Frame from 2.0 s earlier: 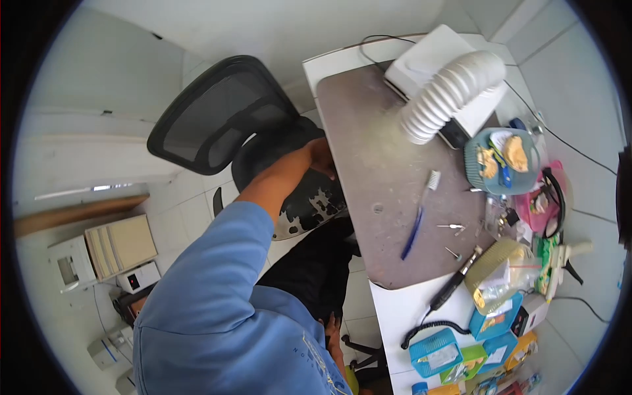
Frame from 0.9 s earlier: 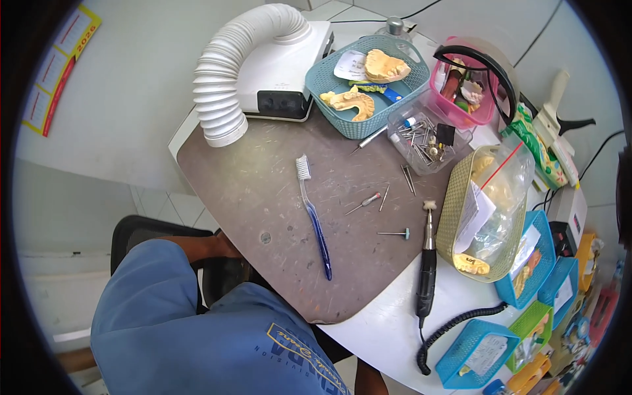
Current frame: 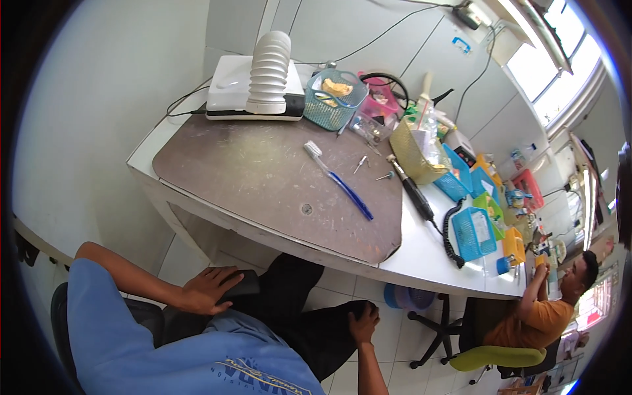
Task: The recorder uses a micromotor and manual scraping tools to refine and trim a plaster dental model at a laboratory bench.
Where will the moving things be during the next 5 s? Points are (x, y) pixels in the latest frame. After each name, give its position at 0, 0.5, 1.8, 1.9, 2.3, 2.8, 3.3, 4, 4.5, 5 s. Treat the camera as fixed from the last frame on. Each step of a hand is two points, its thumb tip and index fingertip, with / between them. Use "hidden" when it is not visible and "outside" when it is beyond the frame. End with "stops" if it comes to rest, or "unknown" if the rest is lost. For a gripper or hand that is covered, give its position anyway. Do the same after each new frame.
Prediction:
small red and white pointed tool: (360, 164) (360, 164) (509, 281) (509, 281) (513, 280) (515, 265) (514, 262) (513, 262) hidden hidden
right hand: (357, 311)/(369, 305) (375, 262)/(370, 258) (517, 287)/(513, 283) (517, 286)/(513, 282) (517, 282)/(514, 283) (517, 264)/(518, 265) (516, 263)/(518, 261) (516, 263)/(516, 261) (515, 271)/(523, 263) (412, 320)/(416, 313)

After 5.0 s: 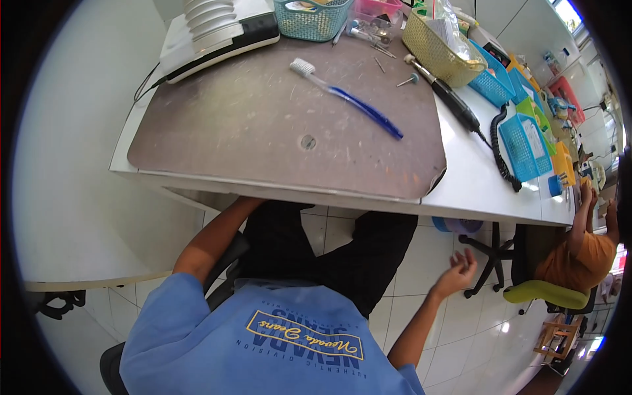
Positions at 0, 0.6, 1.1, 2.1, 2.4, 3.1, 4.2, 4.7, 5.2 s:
black mesh office chair: hidden (216, 298) (226, 294) (206, 269) (209, 275) (199, 238) stops
right hand: (465, 257)/(469, 249) (363, 261)/(381, 242) (367, 353)/(386, 350) (380, 320)/(390, 322) (383, 322)/(392, 323) (384, 319)/(388, 321) (364, 50)/(363, 6) (328, 36)/(326, 26) (395, 9)/outside

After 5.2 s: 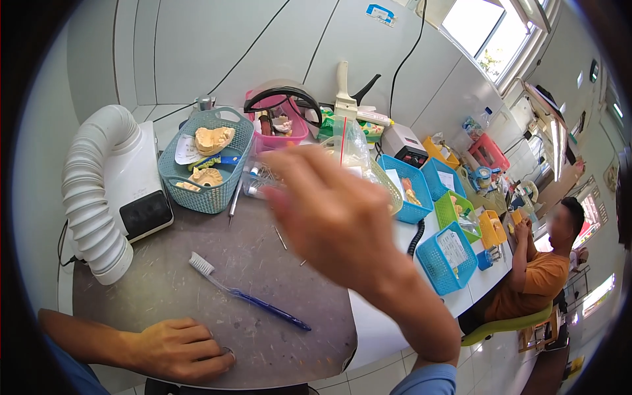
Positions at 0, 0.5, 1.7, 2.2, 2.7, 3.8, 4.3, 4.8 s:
gray-teal basket with dental casts: (206, 160) (206, 160) (206, 160) (206, 160) (192, 185) (477, 190) (420, 210) (425, 194)
blue basket with paper and dental casts: (406, 189) (406, 189) (196, 103) (196, 132) (203, 129) (489, 149) (423, 170) (423, 166)
left hand: (220, 366)/(228, 358) (218, 364)/(231, 356) (236, 374)/(237, 364) (235, 377)/(236, 368) (221, 372)/(229, 365) (215, 366)/(221, 362) stops
right hand: (289, 187)/(289, 164) (418, 219)/(419, 204) (243, 130)/(261, 122) (225, 191)/(237, 154) (212, 191)/(226, 172) (486, 194)/(489, 176) (424, 211)/(429, 198) (437, 186)/(439, 181)

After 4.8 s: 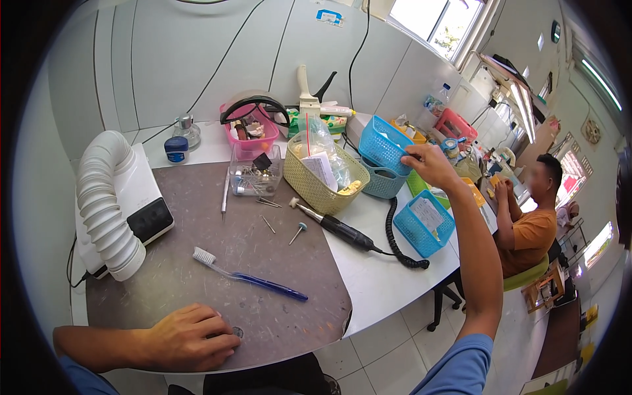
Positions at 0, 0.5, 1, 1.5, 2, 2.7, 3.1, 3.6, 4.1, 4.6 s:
blue basket with paper and dental casts: (386, 145) (438, 143) (416, 144) (418, 125) (415, 120) (418, 128) (428, 152) (409, 159) (401, 160) (384, 168)
left hand: (229, 354)/(233, 346) (228, 354)/(233, 346) (218, 349)/(222, 343) (214, 348)/(218, 341) (215, 347)/(217, 339) (221, 331)/(222, 324) (220, 335)/(221, 326) (221, 334)/(221, 326) (221, 332)/(220, 325) (219, 328)/(217, 323)
right hand: (404, 162)/(406, 157) (447, 157)/(446, 152) (423, 151)/(424, 144) (424, 145)/(425, 134) (417, 134)/(421, 122) (418, 147)/(421, 141) (445, 164)/(443, 161) (428, 176)/(424, 166) (418, 179)/(413, 167) (401, 186)/(398, 173)

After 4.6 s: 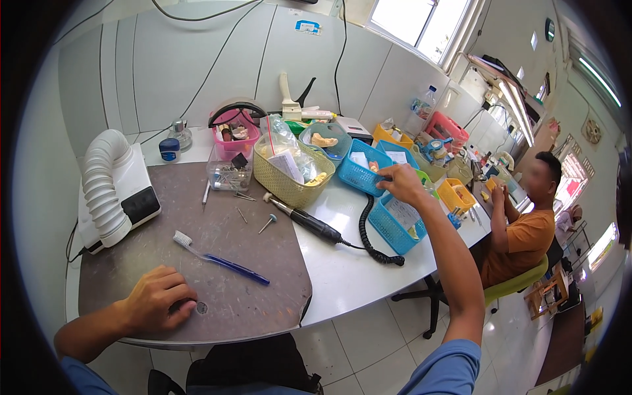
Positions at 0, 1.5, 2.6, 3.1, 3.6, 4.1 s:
left hand: (191, 307)/(190, 301) (361, 185)/(369, 174) (352, 161)/(353, 162) (346, 166)/(347, 168) (345, 176)/(346, 177) (363, 185)/(369, 180)
right hand: (382, 185)/(378, 173) (402, 169)/(404, 164) (376, 181)/(382, 186) (381, 178)/(382, 180) (386, 173)/(388, 176) (403, 165)/(408, 163)

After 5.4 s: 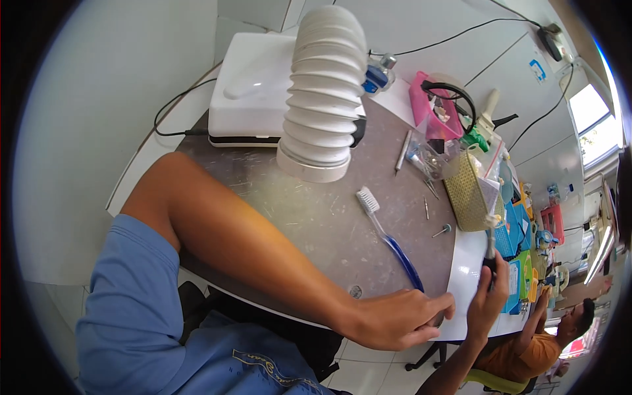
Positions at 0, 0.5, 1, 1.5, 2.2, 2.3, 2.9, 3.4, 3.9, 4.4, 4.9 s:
black micromotor handpiece: (490, 265) (466, 272) (457, 284) (459, 277) (452, 285) stops
white polishing wheel bur: (493, 221) (511, 227) (491, 246) (459, 216) (419, 182) stops
small yellow plaster dental model: (497, 221) (497, 221) (497, 221) (497, 221) (497, 221) (497, 221) (518, 213) (365, 234) (364, 226) (363, 231) (361, 236)
blue and white toothbrush: (389, 241) (389, 241) (389, 241) (389, 241) (389, 241) (389, 241) (389, 241) (389, 241) (401, 234) (391, 211) (391, 211)
left hand: (437, 339)/(444, 321) (452, 302)/(459, 286) (446, 318)/(455, 290) (433, 235)/(443, 230) (362, 291)/(389, 288) (355, 296)/(370, 291) (364, 263)/(379, 257) (357, 249)/(369, 220) (363, 238)/(371, 216) (361, 245)/(370, 223) (356, 249)/(366, 230)
right hand: (489, 270)/(495, 254) (477, 289)/(473, 269) (454, 292)/(468, 278) (447, 276)/(454, 253) (510, 232)/(509, 224) (512, 218)/(510, 210) (529, 209)/(521, 206) (396, 234)/(393, 233) (409, 240)/(410, 229) (367, 248)/(381, 231) (363, 252)/(379, 237)

